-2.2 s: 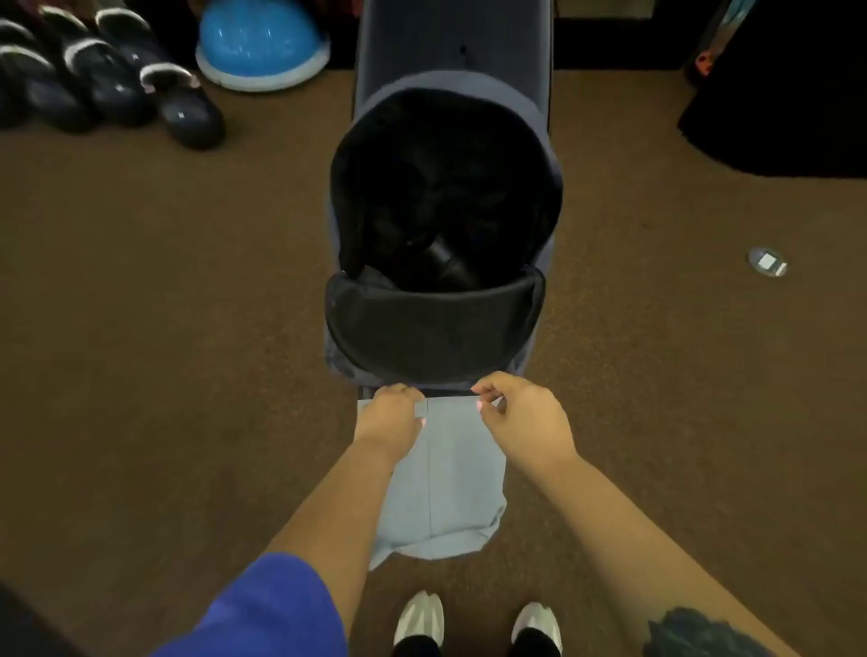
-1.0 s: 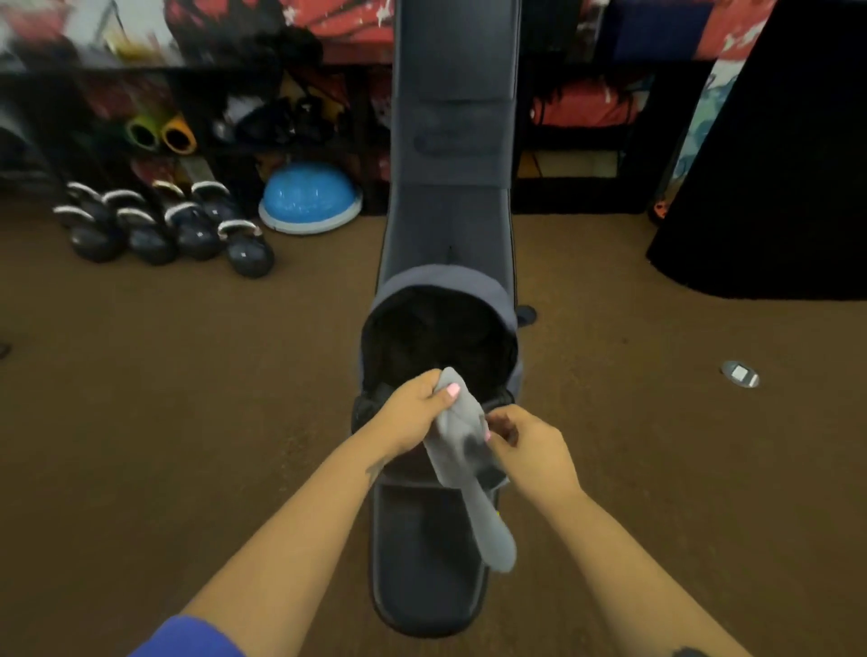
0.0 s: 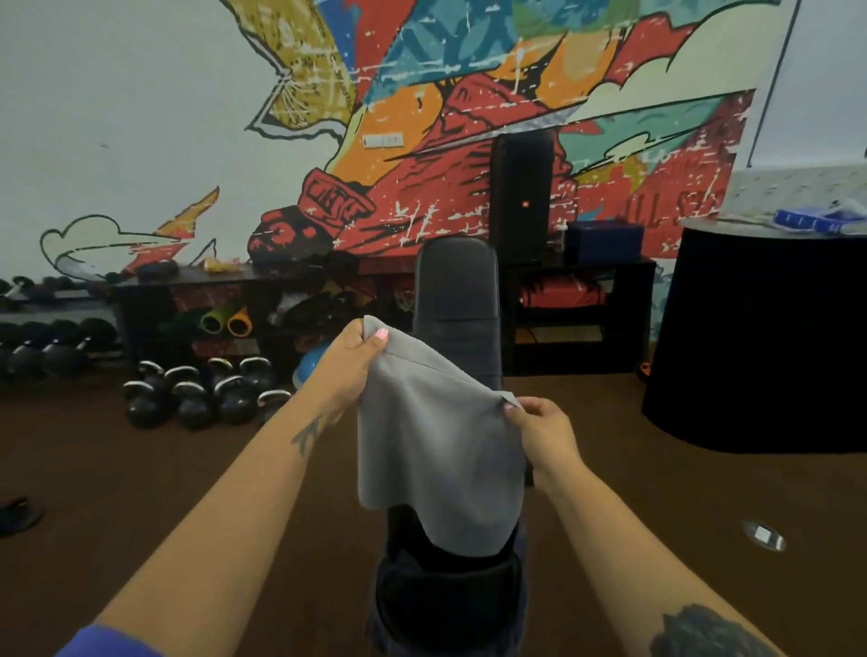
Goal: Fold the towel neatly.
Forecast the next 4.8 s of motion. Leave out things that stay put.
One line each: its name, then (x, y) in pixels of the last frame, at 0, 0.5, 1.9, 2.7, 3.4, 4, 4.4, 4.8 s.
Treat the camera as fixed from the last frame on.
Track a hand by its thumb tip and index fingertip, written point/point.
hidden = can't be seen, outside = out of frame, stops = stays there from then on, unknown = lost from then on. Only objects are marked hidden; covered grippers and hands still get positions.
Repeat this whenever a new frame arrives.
grey towel: (440, 440) (447, 436) (458, 444) (477, 457) (516, 412) (488, 415) (480, 427) (461, 430)
left hand: (386, 323)/(388, 329) (372, 330)/(376, 338) (387, 360)/(383, 365) (461, 423)/(456, 399) (390, 380)/(393, 377) (382, 371)/(382, 364) (369, 348)/(376, 350) (381, 340)/(383, 350)
right hand: (509, 402)/(510, 402) (531, 386)/(529, 388) (551, 365)/(545, 368) (453, 342)/(446, 344) (574, 292)/(564, 292) (569, 322)/(574, 315) (568, 321)/(567, 328) (545, 338)/(552, 346)

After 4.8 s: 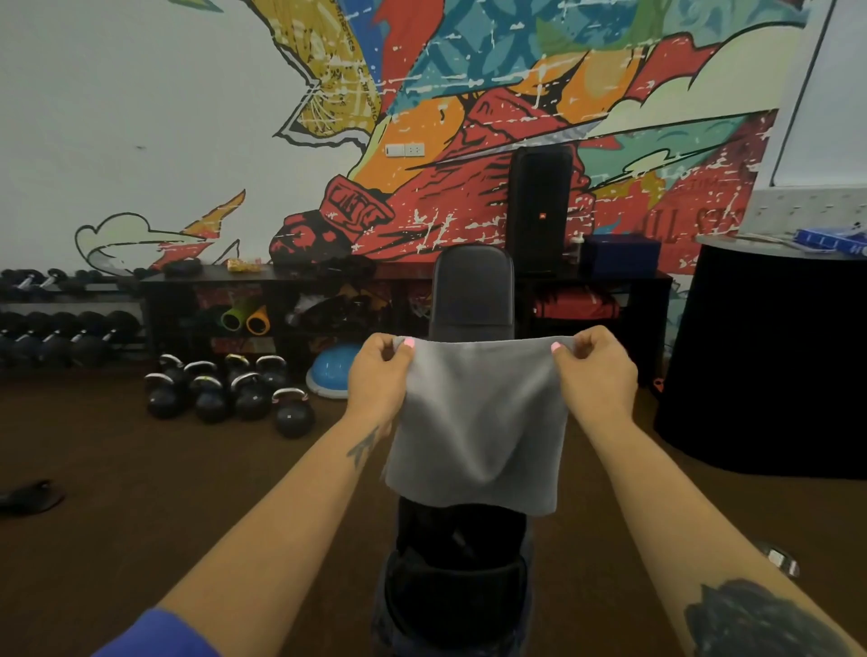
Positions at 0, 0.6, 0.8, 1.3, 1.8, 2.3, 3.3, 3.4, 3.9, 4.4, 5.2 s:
grey towel: (478, 423) (481, 357) (477, 393) (478, 385) (495, 421) (489, 429) (522, 416) (523, 417) (494, 416) (513, 423) (460, 380)
left hand: (407, 335)/(408, 344) (377, 289)/(397, 296) (409, 295)/(421, 300) (492, 311)/(495, 322) (501, 331)/(501, 322) (495, 345)/(490, 342) (448, 309)/(460, 330) (460, 317)/(473, 330) (479, 351)/(464, 350) (515, 355)/(495, 345) (447, 262)/(433, 277)
right hand: (562, 339)/(568, 348) (587, 296)/(572, 297) (568, 283)/(559, 289) (492, 311)/(493, 309) (481, 332)/(469, 315) (475, 346)/(466, 335) (521, 312)/(516, 316) (525, 311)/(517, 317) (538, 320)/(537, 322) (498, 314)/(498, 316) (488, 401)/(483, 385)

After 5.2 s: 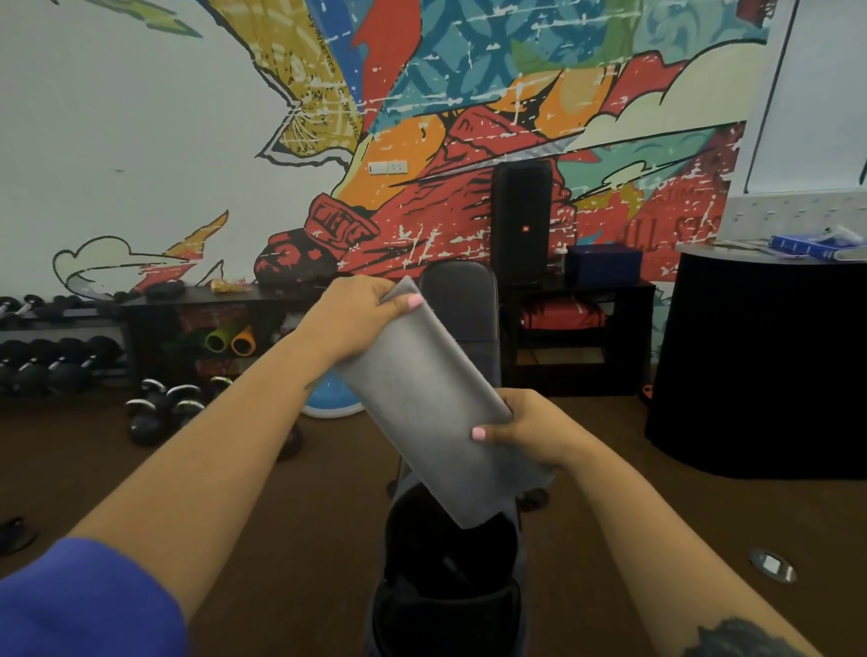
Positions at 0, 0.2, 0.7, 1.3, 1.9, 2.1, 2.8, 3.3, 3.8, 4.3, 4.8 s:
grey towel: (436, 406) (427, 401) (438, 385) (455, 439) (455, 424) (456, 436) (483, 421) (470, 416) (461, 403) (453, 405) (446, 413)
left hand: (418, 286)/(407, 301) (378, 304)/(372, 326) (341, 345)/(353, 349) (470, 447)/(481, 419) (442, 371)/(456, 379) (436, 369)/(450, 381) (451, 407)/(451, 383) (447, 380)/(441, 388) (432, 358)/(433, 359) (426, 371)/(423, 359) (434, 396)/(430, 391)
right hand: (466, 428)/(461, 411) (481, 411)/(485, 424) (522, 361)/(524, 356) (452, 335)/(449, 316) (502, 352)/(493, 403) (481, 385)/(489, 400) (498, 380)/(501, 358) (495, 382)/(500, 376) (496, 354)/(499, 353) (479, 376)/(473, 379) (452, 415)/(455, 401)

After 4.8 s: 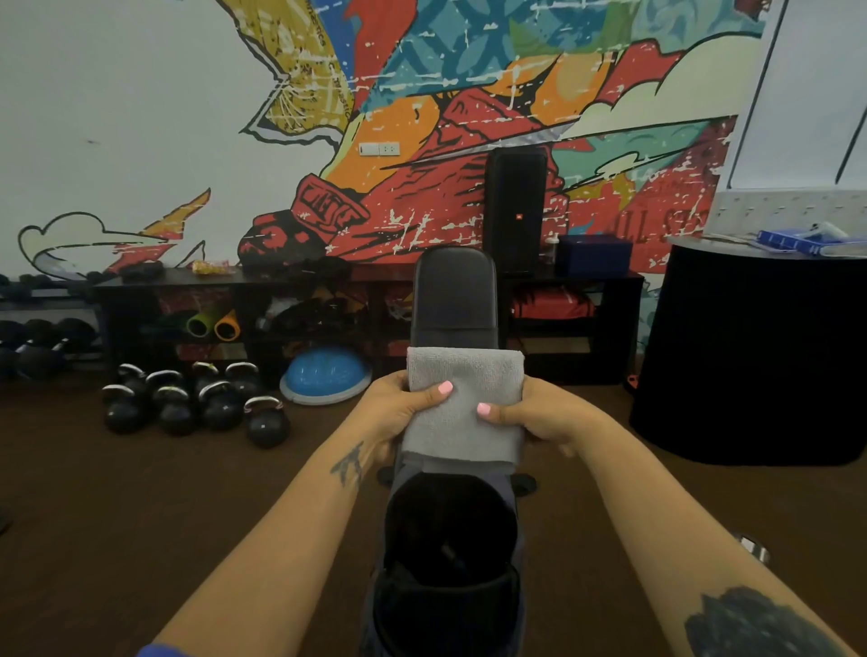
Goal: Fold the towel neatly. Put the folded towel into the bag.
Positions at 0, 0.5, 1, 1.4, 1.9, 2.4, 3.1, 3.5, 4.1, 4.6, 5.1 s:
grey towel: (465, 404) (449, 430) (378, 459) (400, 461) (492, 419) (496, 451) (442, 447) (438, 453) (439, 473) (423, 511) (437, 491)
grey-blue backpack: (448, 562) (448, 562) (448, 562) (448, 562) (448, 562) (448, 562) (448, 562) (448, 562) (453, 549) (457, 542) (452, 516)
black bottle: hidden hidden hidden hidden hidden (458, 539) (457, 560) (454, 557) (462, 589) (463, 590) (461, 577)
left hand: (452, 385)/(445, 380) (428, 412)/(400, 407) (409, 441)/(423, 458) (406, 453)/(425, 459) (467, 473)/(467, 471) (441, 522)/(444, 519) (454, 540)/(440, 520) (462, 563)/(439, 525) (463, 602)/(448, 560) (456, 601)/(450, 557) (459, 586)/(452, 546)
right hand: (473, 405)/(475, 391) (457, 415)/(474, 409) (416, 450)/(414, 472) (452, 452)/(430, 481) (495, 450)/(501, 443) (503, 497)/(505, 483) (468, 484)/(458, 478) (468, 487)/(458, 480) (460, 497)/(458, 495) (438, 544)/(439, 549) (462, 520)/(454, 519)

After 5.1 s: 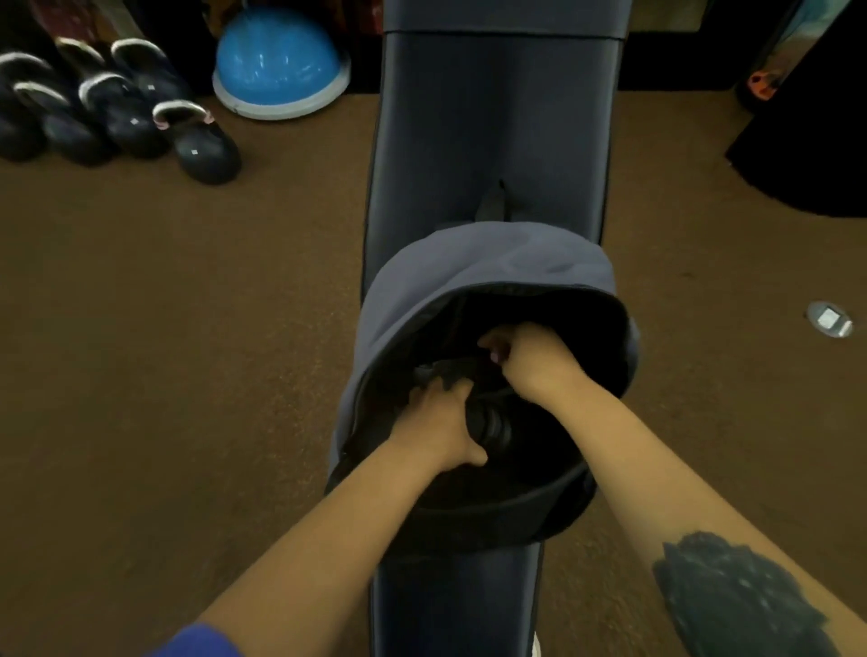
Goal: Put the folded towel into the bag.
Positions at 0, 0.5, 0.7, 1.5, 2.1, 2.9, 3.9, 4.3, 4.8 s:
black bottle: (485, 425) (484, 370) (477, 366) (518, 391) (534, 397) (555, 404) stops
patterned pouch: (439, 462) (439, 462) (439, 462) (457, 460) (471, 462) (442, 497) (452, 487) (448, 468) (442, 443)
left hand: (484, 458)/(471, 382) (492, 405)/(480, 354) (485, 393)/(484, 365) (468, 451)/(453, 436) (441, 462)/(437, 460) (425, 490)/(422, 498) (423, 501)/(412, 497) (425, 478)/(422, 459) (420, 420)/(412, 416)
right hand: (495, 349)/(478, 340) (495, 398)/(493, 345) (477, 407)/(484, 342) (510, 421)/(508, 356) (530, 401)/(520, 342) (427, 447)/(433, 442) (439, 428)/(413, 400) (450, 429)/(433, 407) (450, 420)/(453, 400)

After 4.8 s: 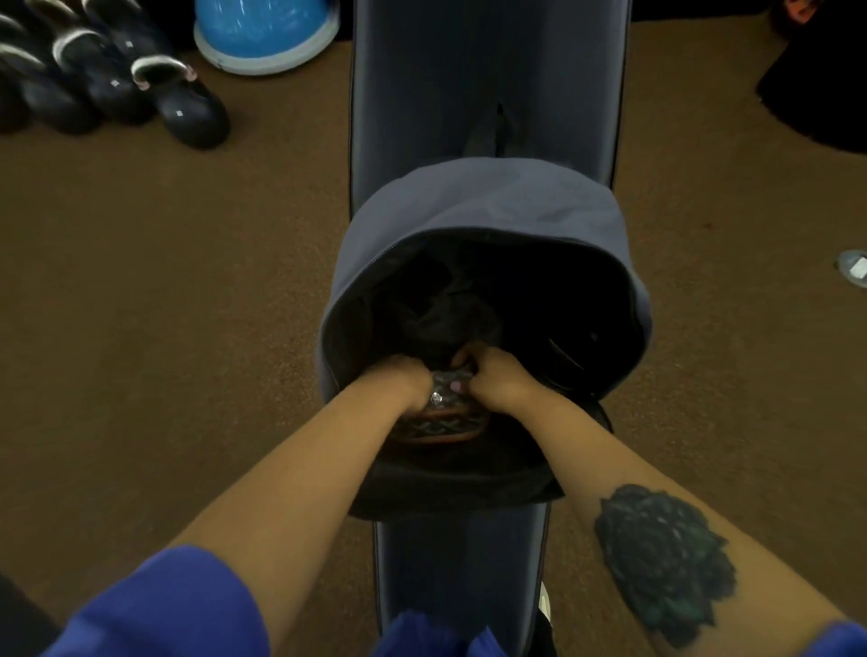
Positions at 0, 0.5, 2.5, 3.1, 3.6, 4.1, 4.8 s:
grey-blue backpack: (481, 336) (481, 336) (481, 336) (481, 336) (467, 343) (461, 350) (458, 346)
black bottle: (572, 355) (572, 355) (572, 355) hidden hidden (515, 355) (500, 362)
patterned pouch: (442, 406) (434, 413) (414, 413) (377, 401) (377, 401) hidden hidden
left hand: (418, 384)/(411, 379) (412, 400)/(398, 393) (391, 388)/(370, 385) (504, 327)/(507, 352) (537, 323)/(531, 330) (496, 329)/(486, 319) (483, 332)/(484, 322)
right hand: (450, 383)/(453, 361) (449, 390)/(476, 368) (436, 408)/(451, 396) (518, 381)/(516, 373) (522, 431)/(527, 415) (549, 459)/(529, 443) (508, 421)/(533, 371)

